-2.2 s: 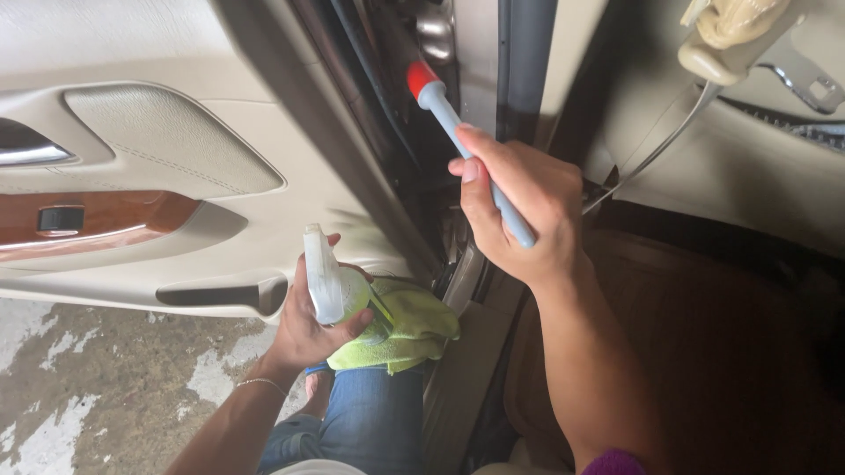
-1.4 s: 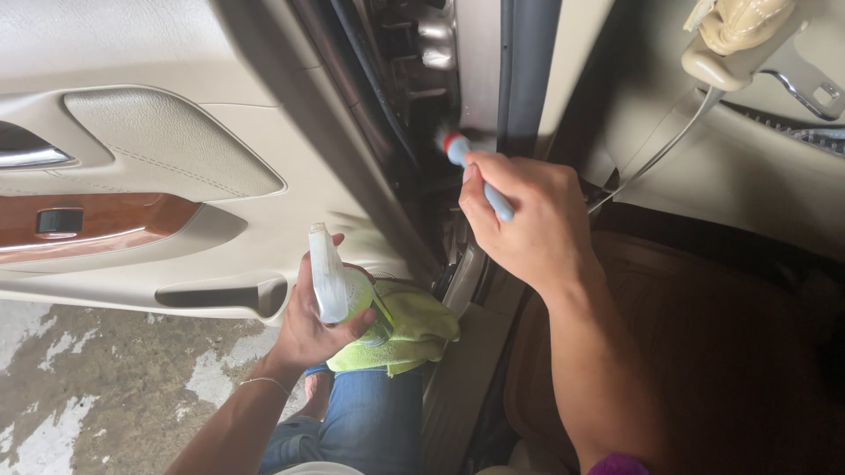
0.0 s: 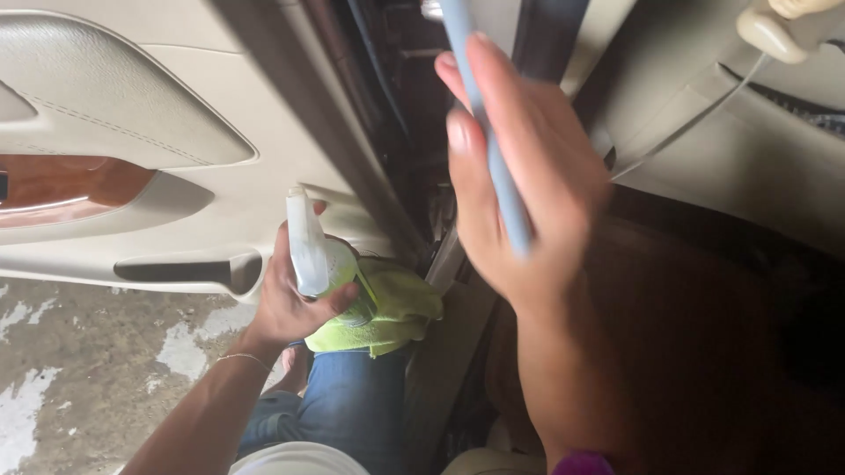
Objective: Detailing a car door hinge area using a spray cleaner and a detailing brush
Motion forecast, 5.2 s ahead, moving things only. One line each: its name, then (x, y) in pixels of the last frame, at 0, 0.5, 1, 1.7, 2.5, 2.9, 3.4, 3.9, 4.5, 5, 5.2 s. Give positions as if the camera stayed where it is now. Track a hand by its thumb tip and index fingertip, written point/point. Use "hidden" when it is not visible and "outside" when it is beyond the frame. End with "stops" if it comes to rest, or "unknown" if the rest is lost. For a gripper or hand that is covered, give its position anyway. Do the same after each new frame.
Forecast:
gray detailing brush with red collar: (478, 99) (460, 92) (491, 117) (504, 128) (700, 148) (678, 127) (654, 140) (659, 138) (659, 142) (647, 119) (617, 103)
right hand: (464, 136)/(479, 74) (478, 130)/(474, 88) (505, 157)/(492, 134) (530, 149)/(525, 116) outside/(789, 136) outside/(771, 120) (789, 109)/(705, 126) (792, 110)/(710, 130) (781, 110)/(698, 133) (763, 110)/(692, 115) (682, 94)/(641, 84)

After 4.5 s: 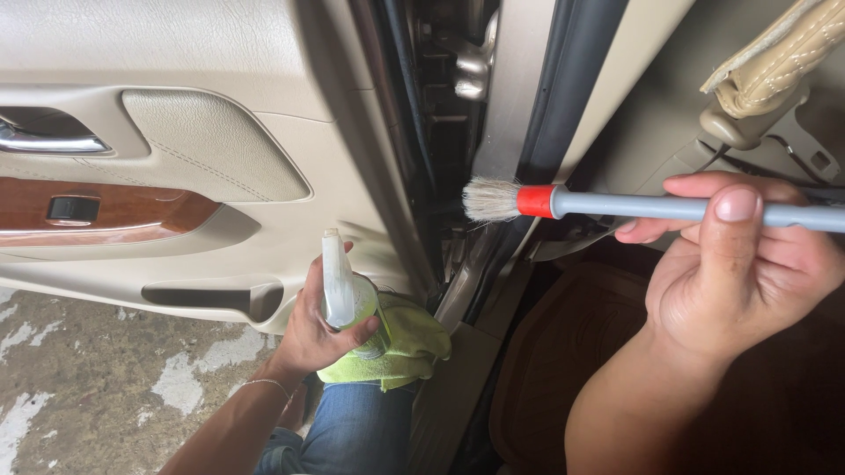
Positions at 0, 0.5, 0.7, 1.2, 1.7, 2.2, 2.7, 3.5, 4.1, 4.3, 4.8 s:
gray detailing brush with red collar: (650, 207) (639, 189) (615, 175) (588, 208) (554, 197) (555, 200) (557, 196) (558, 196) (562, 203) (602, 214) (497, 210)
spray bottle of yellow-green cleaner: (350, 301) (352, 301) (352, 301) (350, 299) (350, 299) (350, 301) (350, 300) (412, 289) (429, 326) (385, 348) (361, 328)
left hand: (378, 321)/(346, 247) (378, 320)/(348, 247) (378, 320)/(348, 248) (378, 319)/(348, 247) (378, 319)/(347, 246) (377, 319)/(347, 247) (377, 320)/(346, 245) (448, 319)/(400, 227) (439, 362)/(442, 267) (403, 380)/(389, 292) (389, 358)/(367, 276)
right hand: (742, 189)/(682, 202) (728, 189)/(676, 188) (666, 172)/(634, 160) (581, 167)/(563, 185) (534, 182)/(551, 198) (536, 178)/(556, 211) (538, 177)/(556, 201) (537, 181)/(556, 200) (537, 194)/(552, 209) (616, 226)/(612, 206) (525, 240)/(517, 229)

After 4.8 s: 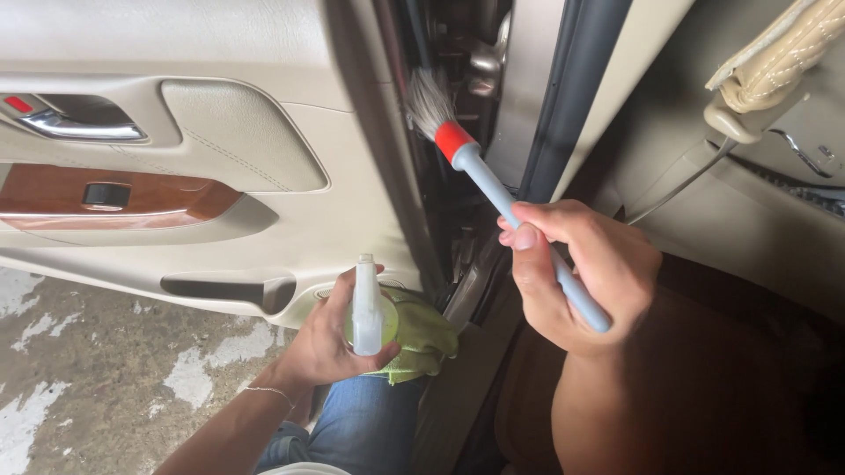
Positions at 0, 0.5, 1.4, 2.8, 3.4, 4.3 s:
gray detailing brush with red collar: (502, 198) (505, 192) (488, 148) (484, 155) (492, 155) (507, 117)
spray bottle of yellow-green cleaner: (370, 318) (367, 312) (363, 305) stops
left hand: (396, 348)/(376, 268) (393, 344)/(374, 265) (391, 336)/(368, 262) (390, 333)/(368, 259) (387, 334)/(365, 262) (385, 328)/(363, 258)
right hand: (528, 226)/(521, 217) (542, 251)/(535, 224) (496, 188)/(495, 160) (496, 190)/(494, 170) (509, 193)/(503, 173) (507, 174)/(516, 135)

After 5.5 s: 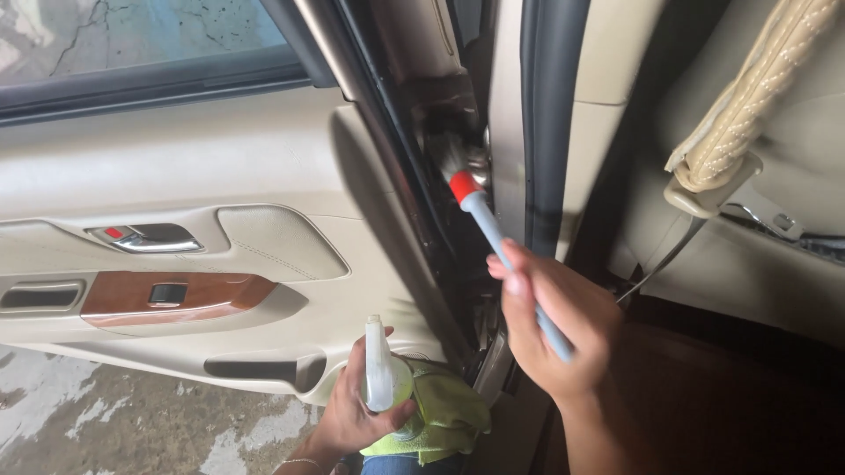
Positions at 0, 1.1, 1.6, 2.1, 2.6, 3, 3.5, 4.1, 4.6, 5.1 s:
gray detailing brush with red collar: (496, 240) (481, 238) (488, 252) (487, 233) (495, 249) (585, 247) (675, 256) (476, 264) (514, 278) (500, 267)
spray bottle of yellow-green cleaner: (389, 380) (376, 386) (369, 380) (369, 376) (368, 373) (377, 383) (381, 385) stops
right hand: (518, 279)/(510, 259) (485, 274)/(481, 258) (491, 281)/(486, 269) (484, 273)/(488, 244) (501, 277)/(494, 271) (638, 259)/(609, 245) (757, 262)/(720, 248) (486, 305)/(478, 275) (512, 297)/(508, 272) (497, 281)/(491, 261)

